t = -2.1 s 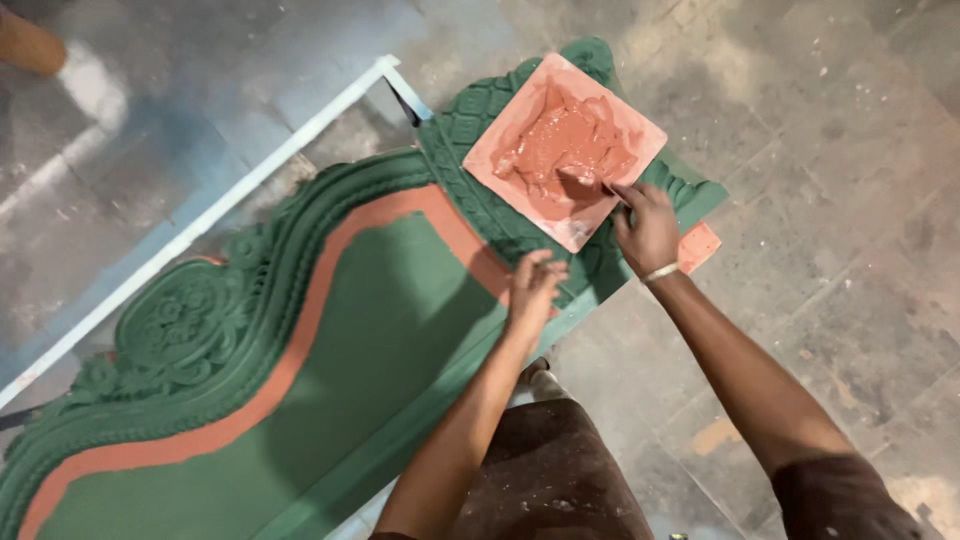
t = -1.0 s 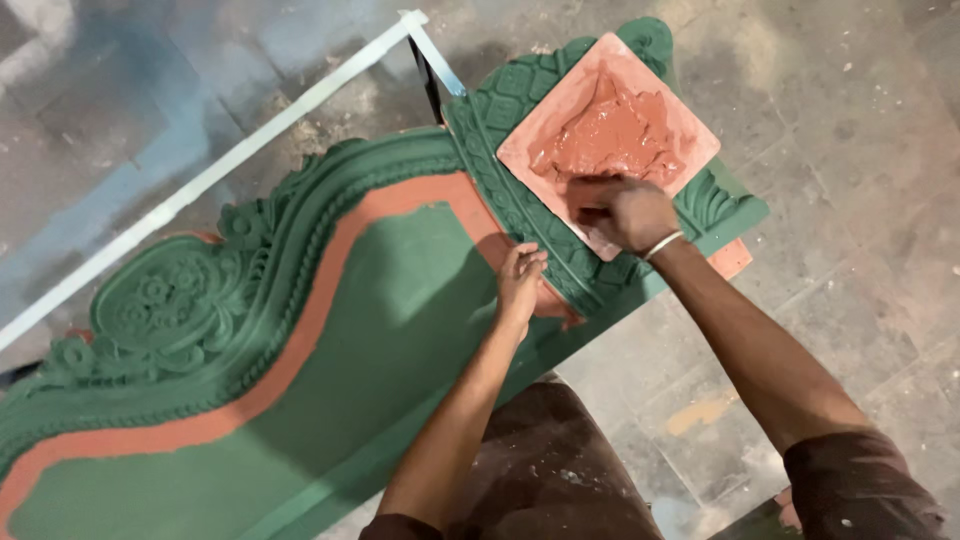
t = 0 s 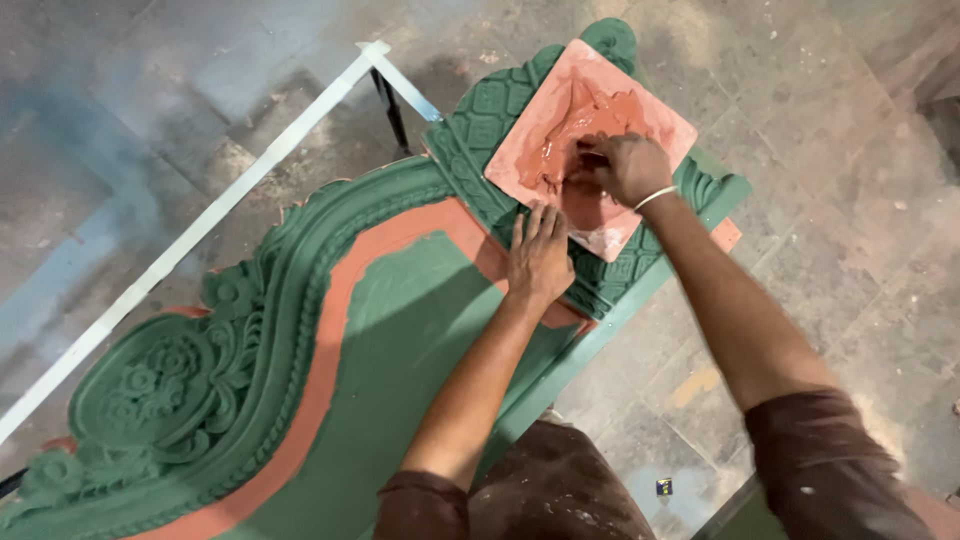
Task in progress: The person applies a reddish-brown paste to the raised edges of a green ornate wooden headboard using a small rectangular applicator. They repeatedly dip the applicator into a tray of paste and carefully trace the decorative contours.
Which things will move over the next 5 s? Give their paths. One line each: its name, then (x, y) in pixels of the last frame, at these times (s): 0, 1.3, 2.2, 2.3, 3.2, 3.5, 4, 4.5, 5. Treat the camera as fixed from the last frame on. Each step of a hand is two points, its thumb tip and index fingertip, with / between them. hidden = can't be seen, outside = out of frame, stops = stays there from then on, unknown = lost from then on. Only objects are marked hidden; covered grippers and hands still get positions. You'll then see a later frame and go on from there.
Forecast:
small rectangular paste-covered scraper: (588, 162) (597, 217) (500, 449) (462, 501) outside outside outside outside outside
left hand: (563, 251)/(559, 215) (546, 247)/(537, 207) outside/(407, 535) outside outside outside outside outside outside
right hand: (605, 166)/(595, 145) (601, 237)/(590, 208) (504, 446)/(498, 445) (470, 501)/(461, 495) outside outside outside outside outside

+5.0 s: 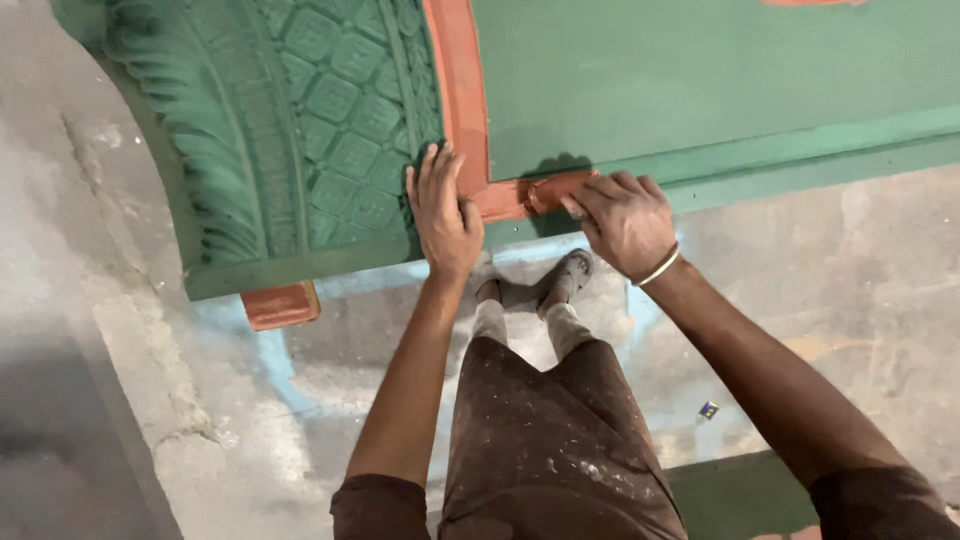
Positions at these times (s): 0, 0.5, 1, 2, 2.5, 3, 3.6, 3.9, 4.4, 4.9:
small rectangular paste-covered scraper: (564, 192) (604, 182) (668, 182) (731, 162) (787, 168) (760, 166) (835, 151) (805, 164) (898, 140) (940, 127)
left hand: (453, 191)/(456, 150) (517, 180)/(530, 140) (580, 163)/(604, 127) (614, 152)/(634, 114) (690, 158)/(714, 121) (709, 154)/(728, 118) (754, 137)/(777, 102) (767, 140)/(787, 99) (812, 119)/(835, 88) (823, 115)/(841, 84)
right hand: (572, 204)/(575, 189) (613, 199)/(600, 173) (667, 193)/(660, 170) (730, 175)/(723, 147) (794, 185)/(784, 153) (774, 185)/(765, 175) (852, 162)/(844, 141) (832, 180)/(825, 178) (908, 152)/(903, 134) (943, 130)/(934, 110)

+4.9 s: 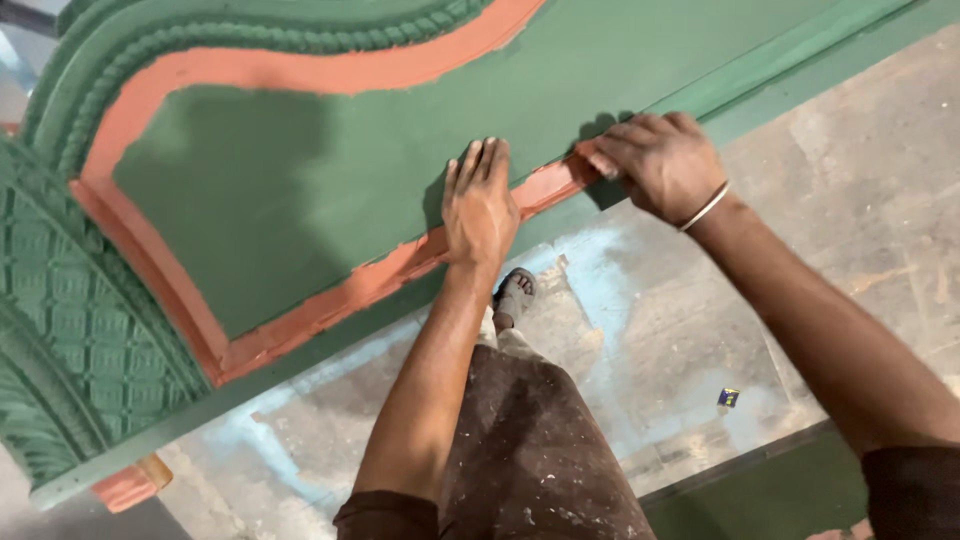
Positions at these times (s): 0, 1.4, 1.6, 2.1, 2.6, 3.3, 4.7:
small rectangular paste-covered scraper: (603, 158) (708, 103) (703, 106) (759, 73) (783, 62) (835, 29) outside
left hand: (498, 177)/(502, 142) (602, 116)/(613, 78) (606, 109)/(616, 70) (670, 94)/(685, 50) (697, 60)/(705, 20) (748, 21)/outside outside
right hand: (606, 161)/(590, 143) (715, 128)/(694, 92) (719, 127)/(719, 117) (769, 87)/(751, 68) (789, 66)/(769, 46) (859, 36)/(851, 27) outside

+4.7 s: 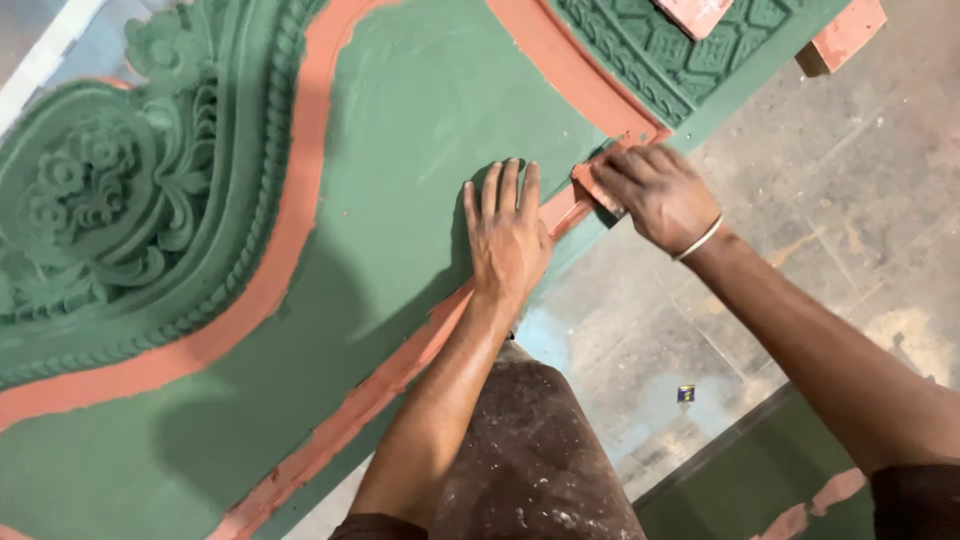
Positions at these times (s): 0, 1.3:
small rectangular paste-covered scraper: (605, 180) outside
left hand: (529, 214)/(530, 167) (576, 119)/(583, 64)
right hand: (625, 189)/(598, 166) outside

